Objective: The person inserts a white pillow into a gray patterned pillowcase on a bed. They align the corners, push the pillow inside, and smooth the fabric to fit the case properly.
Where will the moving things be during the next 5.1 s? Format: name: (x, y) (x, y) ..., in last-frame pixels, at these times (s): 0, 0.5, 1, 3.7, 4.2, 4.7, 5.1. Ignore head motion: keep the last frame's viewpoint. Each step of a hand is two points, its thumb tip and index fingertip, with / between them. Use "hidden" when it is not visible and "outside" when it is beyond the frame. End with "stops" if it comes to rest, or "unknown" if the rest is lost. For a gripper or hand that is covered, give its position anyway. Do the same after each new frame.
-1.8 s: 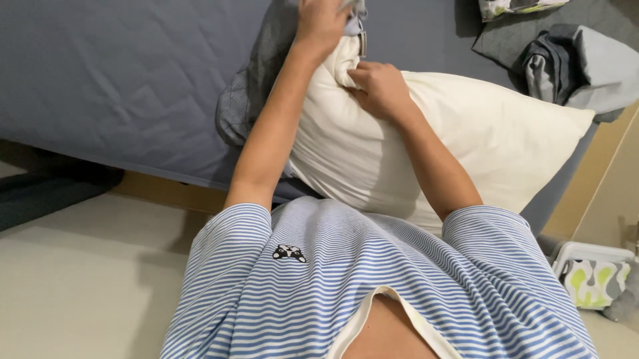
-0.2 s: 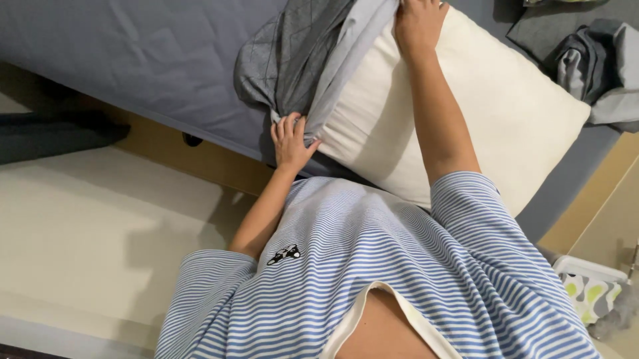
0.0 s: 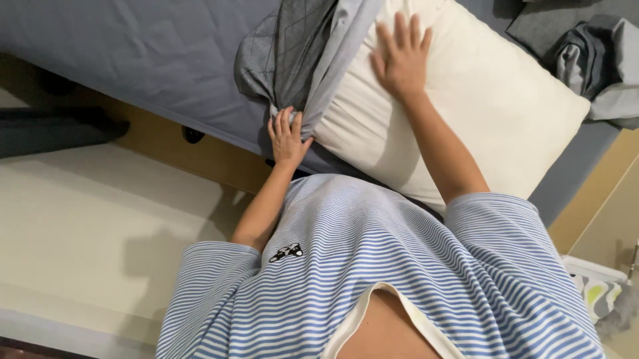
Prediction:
white pillow: (449, 110) (449, 114) (420, 114) (375, 117) (361, 120) (347, 122) (337, 124)
gray patterned pillowcase: (300, 55) (286, 66) (273, 57) hidden (232, 37) (250, 44) (249, 55)
left hand: (312, 138)/(301, 113) (309, 130)/(295, 107) (310, 98)/(280, 77) (228, 22)/(224, 5) (244, 44)/(216, 16) (268, 76)/(247, 56) (259, 87)/(244, 75)
right hand: (377, 48)/(384, 23) (331, 118)/(329, 104) (320, 53)/(318, 51) (274, 32)/(292, 26) unknown

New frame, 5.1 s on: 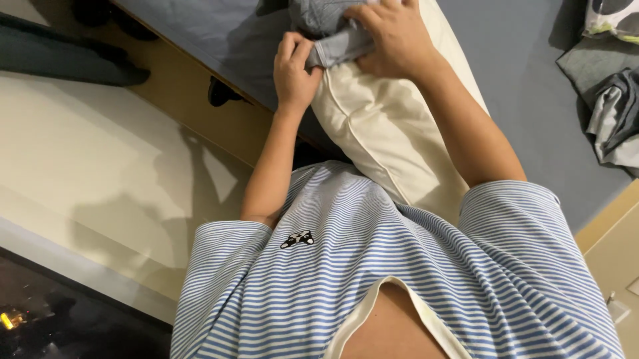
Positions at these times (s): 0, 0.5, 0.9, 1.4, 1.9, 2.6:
gray patterned pillowcase: (327, 25) (308, 36) (299, 45) (303, 40) (315, 45) (317, 49)
left hand: (322, 60)/(314, 44) (314, 85)/(305, 78) (316, 104)/(293, 93) (344, 88)/(327, 59) (342, 105)/(347, 85) (399, 97)/(385, 75)
right hand: (366, 49)/(354, 19) (340, 52)/(341, 51) (370, 44)/(355, 10) (369, 36)/(365, 26) (385, 34)/(387, 16) (406, 55)/(390, 43)

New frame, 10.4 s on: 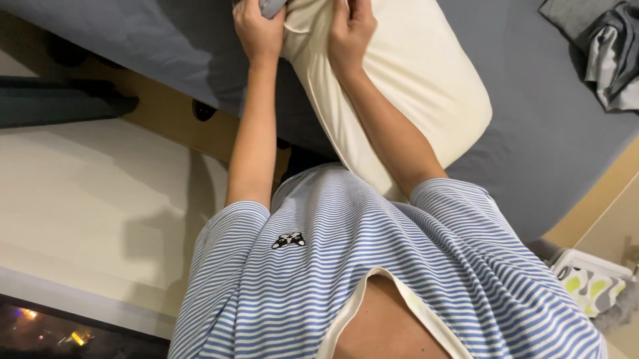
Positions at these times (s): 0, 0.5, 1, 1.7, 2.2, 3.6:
white pillow: (399, 75) (381, 79) (392, 79) (368, 78) (369, 78) (468, 77)
gray patterned pillowcase: (270, 7) (251, 9) (289, 16) (286, 22) (292, 27) (356, 3)
left hand: (283, 0)/outside (255, 10)/outside (300, 42)/(284, 25) (306, 58)/(300, 38) (317, 80)/(309, 79) (382, 5)/outside
right hand: outside outside/(337, 0) outside (342, 18)/(344, 7) (345, 16)/(349, 1) outside/(483, 11)

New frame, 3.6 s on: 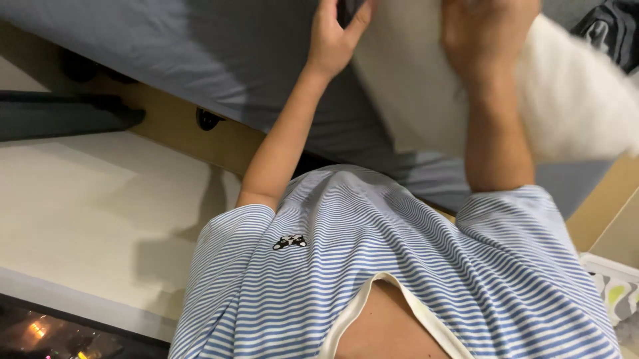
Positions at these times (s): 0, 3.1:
white pillow: (454, 75) (346, 88)
gray patterned pillowcase: (344, 10) (294, 45)
left hand: (369, 11)/outside (280, 102)/(268, 87)

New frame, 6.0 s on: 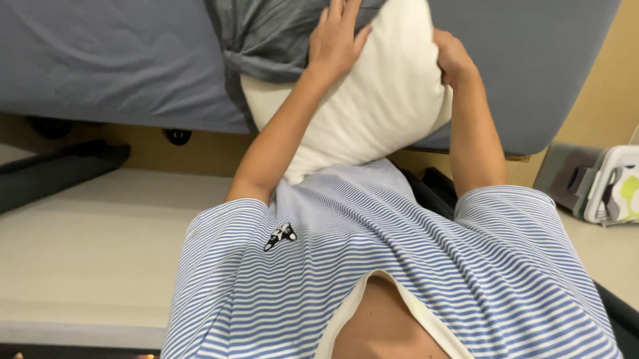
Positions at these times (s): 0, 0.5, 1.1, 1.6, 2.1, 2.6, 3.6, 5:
white pillow: (354, 85) (339, 88) (354, 82) (368, 62) (366, 55) (367, 56) (386, 54) (343, 43)
gray patterned pillowcase: (285, 35) (267, 32) (341, 20) outside outside (376, 13) (393, 3) outside
left hand: (362, 25)/outside (368, 22)/(362, 20) (334, 51)/(319, 24) (291, 33)/(286, 30) (297, 76)/(290, 63) (307, 60)/(301, 52) (315, 52)/(309, 42) outside
right hand: (430, 19)/(418, 20) (358, 65)/(350, 51) (432, 56)/(442, 57) (470, 44)/(466, 53) (314, 59)/(311, 55) (359, 98)/(355, 96) (481, 41)/(483, 28) outside

